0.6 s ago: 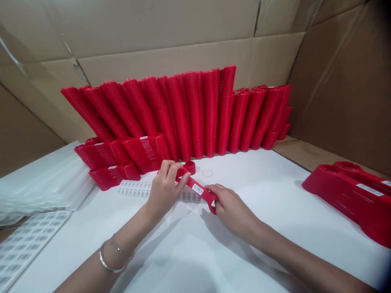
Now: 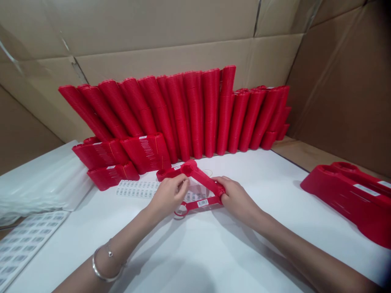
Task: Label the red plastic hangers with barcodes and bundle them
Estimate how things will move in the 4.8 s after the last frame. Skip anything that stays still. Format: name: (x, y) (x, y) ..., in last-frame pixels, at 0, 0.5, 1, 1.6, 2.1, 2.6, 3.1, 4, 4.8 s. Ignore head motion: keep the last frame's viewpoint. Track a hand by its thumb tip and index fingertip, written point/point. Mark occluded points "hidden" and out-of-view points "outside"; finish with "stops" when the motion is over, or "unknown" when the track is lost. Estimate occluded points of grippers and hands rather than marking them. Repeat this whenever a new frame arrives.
bunch of red plastic hangers: (205, 190) (205, 189) (204, 191) (205, 198) (197, 199) (203, 192) (203, 193) (201, 202) (205, 201)
narrow strip of barcode stickers: (153, 190) (148, 189) (159, 191) (159, 191) (159, 191) (150, 190) (148, 189) (162, 190) (162, 190)
left hand: (185, 185)/(188, 191) (182, 189)/(182, 193) (201, 184)/(202, 188) (203, 186)/(199, 189) (183, 171)/(183, 167) (181, 183)/(187, 185) (174, 187)/(178, 189) (199, 186)/(197, 188) (196, 191)/(199, 195)
right hand: (226, 195)/(208, 185) (228, 196)/(210, 186) (224, 200)/(206, 191) (222, 204)/(209, 203) (220, 204)/(199, 193) (226, 195)/(207, 184) (227, 199)/(207, 188) (221, 205)/(204, 198) (224, 202)/(211, 199)

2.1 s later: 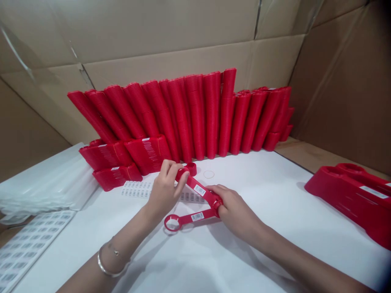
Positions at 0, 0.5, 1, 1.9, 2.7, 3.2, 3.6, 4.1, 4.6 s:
bunch of red plastic hangers: (199, 199) (205, 193) (205, 194) (203, 203) (207, 202) stops
narrow strip of barcode stickers: (149, 190) (153, 190) (151, 190) (164, 190) stops
left hand: (185, 172)/(185, 168) (183, 184)/(189, 186) (177, 188)/(180, 190) (200, 187)/(198, 189) (197, 192)/(201, 196) (200, 188)/(200, 191) (201, 188)/(201, 190) (198, 191)/(201, 196) (200, 189)/(201, 193)
right hand: (222, 205)/(200, 194) (228, 196)/(209, 185) (229, 200)/(209, 190) (222, 206)/(206, 199) (226, 203)/(213, 200) (225, 202)/(213, 200) stops

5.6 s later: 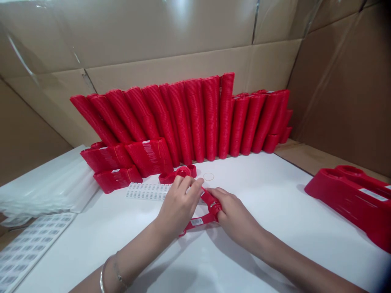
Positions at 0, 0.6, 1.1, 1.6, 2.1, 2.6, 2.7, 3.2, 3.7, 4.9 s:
bunch of red plastic hangers: (205, 206) (204, 208) (200, 202) (201, 204) (201, 207) (199, 211) (199, 211) (201, 215) (199, 213) (199, 208)
narrow strip of barcode stickers: (162, 192) (162, 192) (162, 192) (178, 197) (181, 198) (152, 206) (152, 206) (152, 206) (152, 206) (179, 203)
left hand: (198, 191)/(204, 181) (199, 186)/(196, 174) (177, 175)/(184, 168) (178, 185)/(184, 185) (182, 190)/(182, 194) (198, 188)/(197, 192) (199, 188)/(198, 192) (200, 190)/(198, 195) (198, 188)/(192, 183) (178, 193)/(183, 197)
right hand: (223, 212)/(210, 208) (224, 215)/(202, 204) (223, 205)/(201, 188) (223, 203)/(203, 188) (222, 205)/(203, 192) (220, 209)/(200, 198) (220, 210)/(200, 197) (221, 213)/(202, 205) (222, 217)/(199, 204) (222, 206)/(202, 194)

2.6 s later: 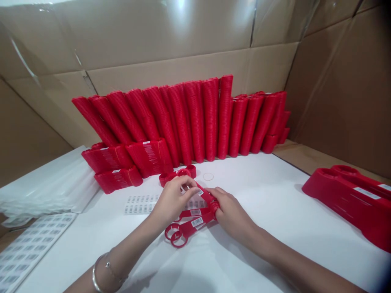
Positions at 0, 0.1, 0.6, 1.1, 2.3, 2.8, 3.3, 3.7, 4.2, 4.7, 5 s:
narrow strip of barcode stickers: (152, 204) (152, 204) (152, 204) (152, 204) (180, 202) (150, 208) (150, 208) (150, 208) (150, 208) (139, 207) (146, 208)
left hand: (198, 188)/(197, 191) (199, 187)/(198, 191) (199, 190)/(198, 194) (198, 188)/(192, 182) (178, 193)/(183, 196) (198, 189)/(197, 195) (197, 188)/(197, 192) (192, 183)/(189, 175) (177, 182)/(186, 178) (179, 195)/(184, 198) (194, 192)/(191, 197)
right hand: (220, 208)/(200, 197) (220, 208)/(200, 196) (220, 212)/(202, 204) (221, 215)/(199, 203) (221, 205)/(202, 193) (217, 205)/(200, 197) (219, 214)/(198, 202) (220, 216)/(196, 201) (225, 204)/(203, 185) (220, 208)/(202, 199) (219, 208)/(202, 200)

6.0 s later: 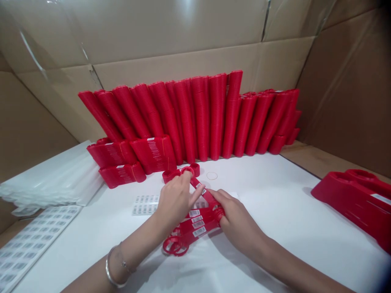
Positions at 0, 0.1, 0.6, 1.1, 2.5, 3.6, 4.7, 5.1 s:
bunch of red plastic hangers: (198, 217) (197, 217) (204, 203) (206, 196) (202, 202) (195, 215) (198, 215) (194, 222)
narrow strip of barcode stickers: (152, 205) (152, 205) (152, 205) (152, 205) (152, 205) (152, 205) (177, 202) (150, 197)
left hand: (200, 185)/(191, 181) (194, 179)/(185, 172) (185, 174)/(189, 169) (184, 183)/(185, 169) (201, 186)/(197, 190) (184, 184)/(182, 179) (180, 195)/(180, 196) (193, 196)/(195, 199)
right hand: (225, 216)/(201, 199) (224, 217)/(200, 197) (228, 201)/(207, 184) (231, 195)/(213, 173) (226, 205)/(205, 184) (223, 213)/(200, 187) (220, 214)/(200, 193) (216, 216)/(194, 196)

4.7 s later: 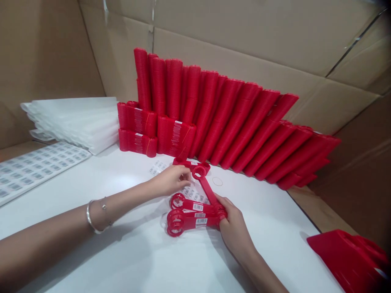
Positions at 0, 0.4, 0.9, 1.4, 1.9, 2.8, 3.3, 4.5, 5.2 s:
bunch of red plastic hangers: (199, 209) (196, 214) (195, 219) (197, 213) (203, 207) (200, 210) (197, 213) (203, 207) (200, 211)
narrow strip of barcode stickers: (190, 190) (166, 174) stops
left hand: (190, 184)/(190, 186) (209, 191)/(208, 195) (208, 193)/(206, 193) (196, 170)/(200, 167) (194, 181)/(189, 190) (203, 185)/(200, 188) (207, 189)/(204, 194) unknown
right hand: (222, 218)/(208, 191) (220, 218)/(204, 192) (220, 225)/(204, 193) (220, 220)/(206, 190) (230, 216)/(218, 185) (225, 218)/(211, 190) (222, 220)/(208, 189) (230, 217)/(217, 185) (224, 217)/(210, 191)

